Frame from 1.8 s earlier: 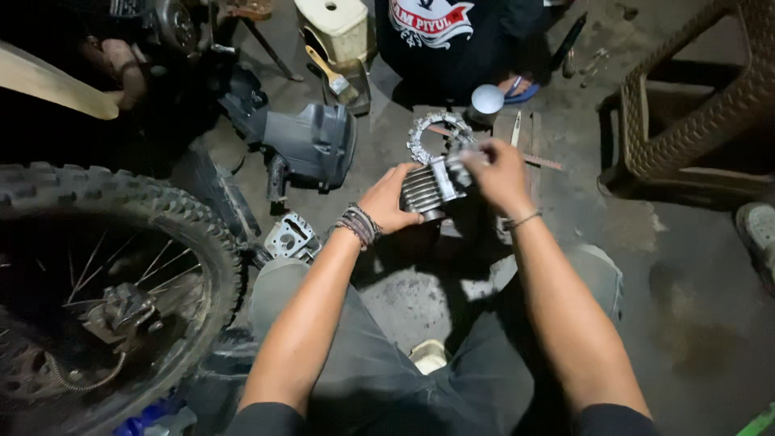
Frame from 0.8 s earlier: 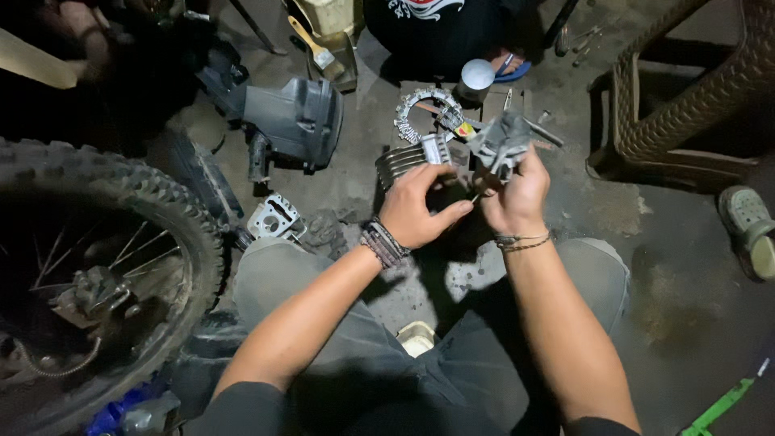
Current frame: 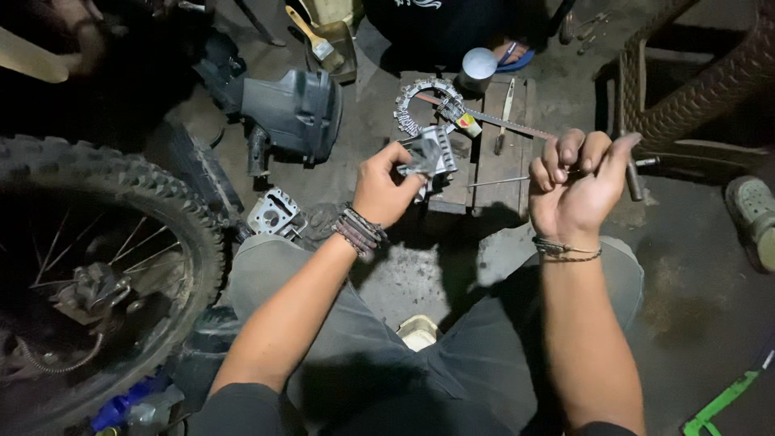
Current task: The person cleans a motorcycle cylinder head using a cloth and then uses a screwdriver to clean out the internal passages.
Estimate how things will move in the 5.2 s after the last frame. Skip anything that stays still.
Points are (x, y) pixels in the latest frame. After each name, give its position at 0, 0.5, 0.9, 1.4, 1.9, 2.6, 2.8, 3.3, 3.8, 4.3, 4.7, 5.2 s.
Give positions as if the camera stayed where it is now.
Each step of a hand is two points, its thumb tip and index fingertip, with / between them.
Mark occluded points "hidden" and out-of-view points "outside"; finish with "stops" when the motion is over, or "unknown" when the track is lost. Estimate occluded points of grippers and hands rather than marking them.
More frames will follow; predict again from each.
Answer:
finned metal engine cylinder: (431, 155) (431, 155) (431, 155) (431, 155) (431, 155) (430, 158) (429, 159) (437, 165) (415, 163) stops
dirty grey cloth: (420, 157) (452, 195) (446, 178) (438, 143) (441, 148) (474, 191) (481, 186) (476, 187) (475, 184) (478, 200) (469, 180) (460, 150)
T-handle screwdriver: (563, 173) (546, 170) (548, 170) (549, 166) (535, 160) (541, 150) (557, 155) (548, 165) (549, 158) (551, 167) (567, 169) (558, 169)
left hand: (422, 173)/(412, 173) (442, 202)/(451, 192) (434, 186)/(445, 170) (434, 149)/(427, 140) (427, 149)/(428, 124) (436, 183)/(433, 123) (435, 187)/(435, 124) (443, 185)/(442, 123) (448, 175)/(450, 140) (471, 206)/(471, 187) (456, 186)/(460, 182) (452, 177)/(459, 171)
right hand: (635, 138)/(586, 173) (599, 133)/(546, 162) (478, 166)/(473, 178) (488, 148)/(477, 151) (479, 144)/(470, 153) (483, 140)/(475, 149) (511, 150)/(500, 162) (502, 171)/(507, 178) (497, 164)/(498, 169) (507, 162)/(494, 174) (523, 160)/(501, 171) (513, 157)/(491, 159)

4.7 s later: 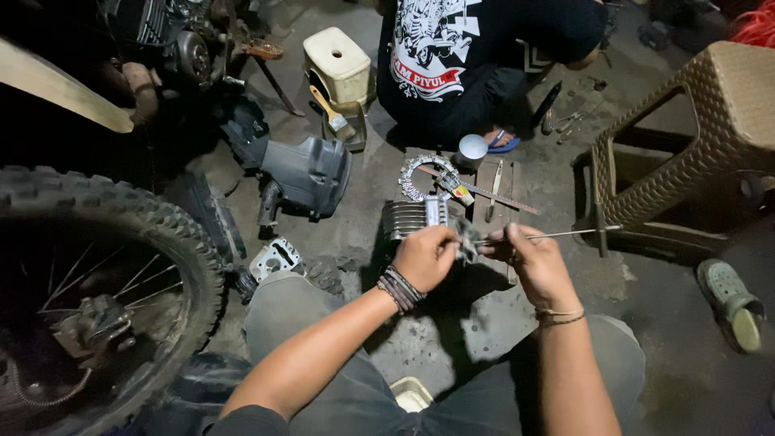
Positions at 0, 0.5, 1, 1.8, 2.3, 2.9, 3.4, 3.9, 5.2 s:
finned metal engine cylinder: (418, 217) (418, 217) (418, 217) (418, 217) (432, 217) (426, 218) (426, 219) (428, 221) (436, 224)
dirty grey cloth: (464, 240) (457, 213) (466, 224) (463, 250) (474, 244) (456, 246) (460, 246) (475, 249) (445, 265)
T-handle screwdriver: (547, 235) (540, 235) (554, 236) (527, 246) (543, 232) (518, 231) (516, 227) (528, 236) (507, 270)
left hand: (453, 244)/(456, 241) (450, 236)/(456, 231) (455, 240)/(451, 236) (455, 237)/(444, 256) (436, 229)/(433, 199) (432, 244)/(423, 194) (430, 244)/(425, 194) (428, 248)/(426, 197) (440, 244)/(437, 202)
right hand: (510, 225)/(492, 234) (502, 222)/(483, 223) (515, 218)/(496, 218) (484, 224)/(468, 224) (494, 215)/(483, 219) (470, 218)/(461, 221) (474, 215)/(464, 219) (496, 218)/(483, 223) (466, 244)/(460, 242)

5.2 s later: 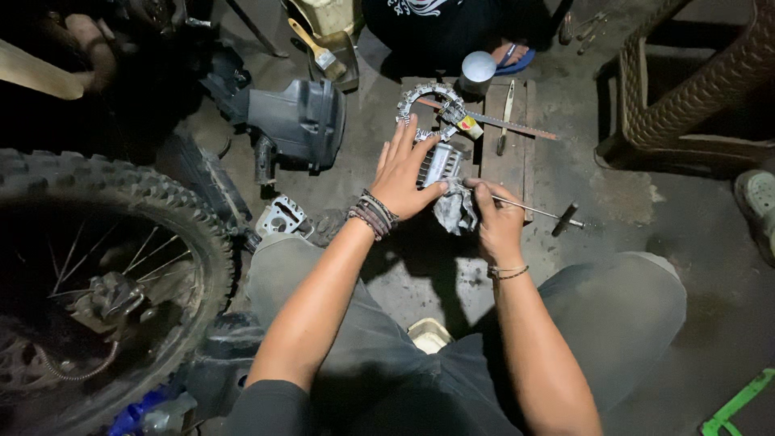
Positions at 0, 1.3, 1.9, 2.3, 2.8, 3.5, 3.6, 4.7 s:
dirty grey cloth: (454, 207) (437, 212) (453, 207) (445, 207) (437, 212) (433, 210) stops
T-handle screwdriver: (523, 206) (507, 221) (524, 224) (516, 216) (499, 222) (493, 249) (484, 249) (483, 254)
left hand: (447, 186)/(440, 137) (432, 190)/(441, 138) (436, 191)/(433, 132) (434, 191)/(427, 137) (424, 188)/(433, 136) (421, 184)/(418, 129) (419, 184)/(419, 129) (425, 180)/(417, 128)
right hand: (476, 182)/(469, 180) (460, 190)/(450, 183) (480, 193)/(470, 185) (467, 189)/(460, 181) (460, 192)/(451, 187) (455, 207)/(445, 196) (449, 206)/(441, 195) (449, 210)/(438, 197)

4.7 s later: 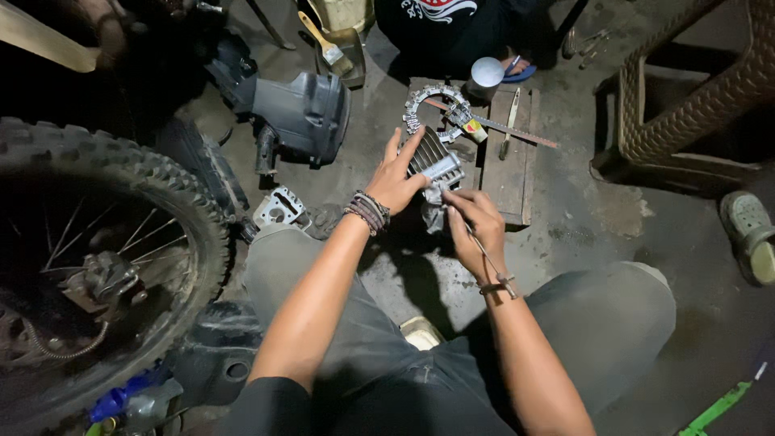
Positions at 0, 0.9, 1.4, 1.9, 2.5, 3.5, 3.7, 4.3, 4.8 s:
T-handle screwdriver: (483, 252) (488, 257) (477, 253) (465, 250) (473, 249) (473, 248) (485, 246) (483, 250) (487, 237)

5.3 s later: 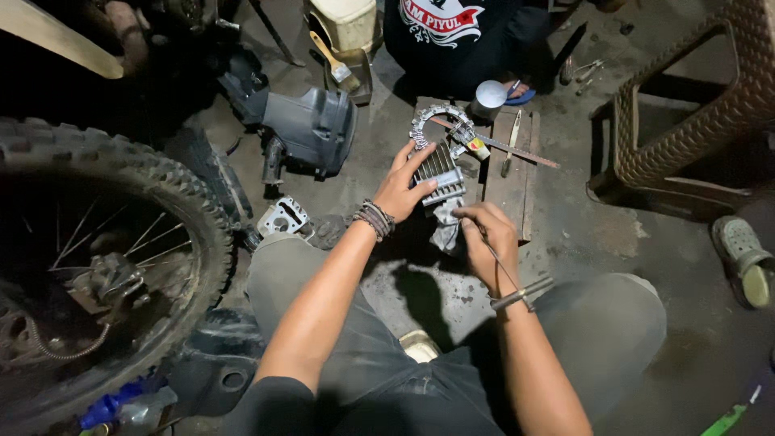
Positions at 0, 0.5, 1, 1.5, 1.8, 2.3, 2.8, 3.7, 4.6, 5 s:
dirty grey cloth: (446, 228) (440, 212) (453, 231) (451, 212) (448, 227) (445, 236) (454, 231) (444, 221) stops
T-handle screwdriver: (498, 259) (479, 258) (516, 258) (530, 259) (522, 262) (518, 258) (493, 267) (484, 251) stops
left hand: (438, 184)/(436, 144) (436, 179)/(437, 144) (456, 201)/(451, 199) (447, 204)/(440, 204) (448, 209)/(443, 208) (445, 198)/(448, 207) (453, 210)/(458, 210) (441, 203)/(445, 160) stops
right hand: (466, 218)/(453, 210) (461, 214)/(454, 201) (484, 217)/(474, 205) (492, 223)/(475, 214) (475, 224)/(465, 225) (484, 215)/(475, 212) (474, 223)/(466, 206) (461, 208)/(452, 193) (461, 205)/(447, 195) (459, 206)/(446, 196)

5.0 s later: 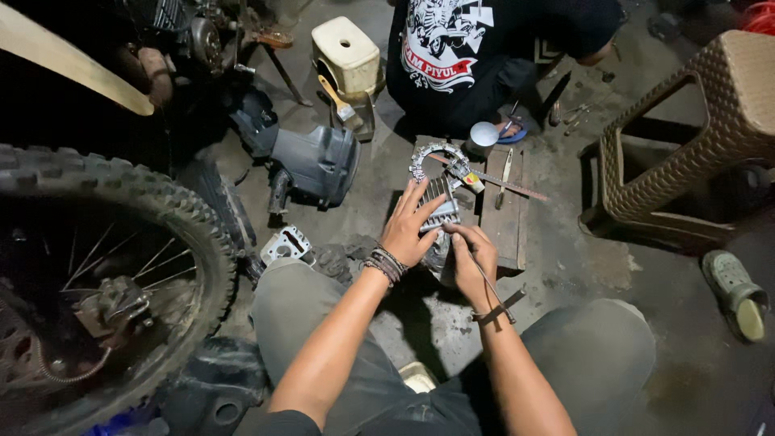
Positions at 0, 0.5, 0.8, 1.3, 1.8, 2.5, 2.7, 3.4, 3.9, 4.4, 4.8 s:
T-handle screwdriver: (483, 275) (477, 273) (481, 276) (479, 277) (469, 278) (472, 284) (470, 279) (465, 285) (475, 280) (465, 285) (484, 284)

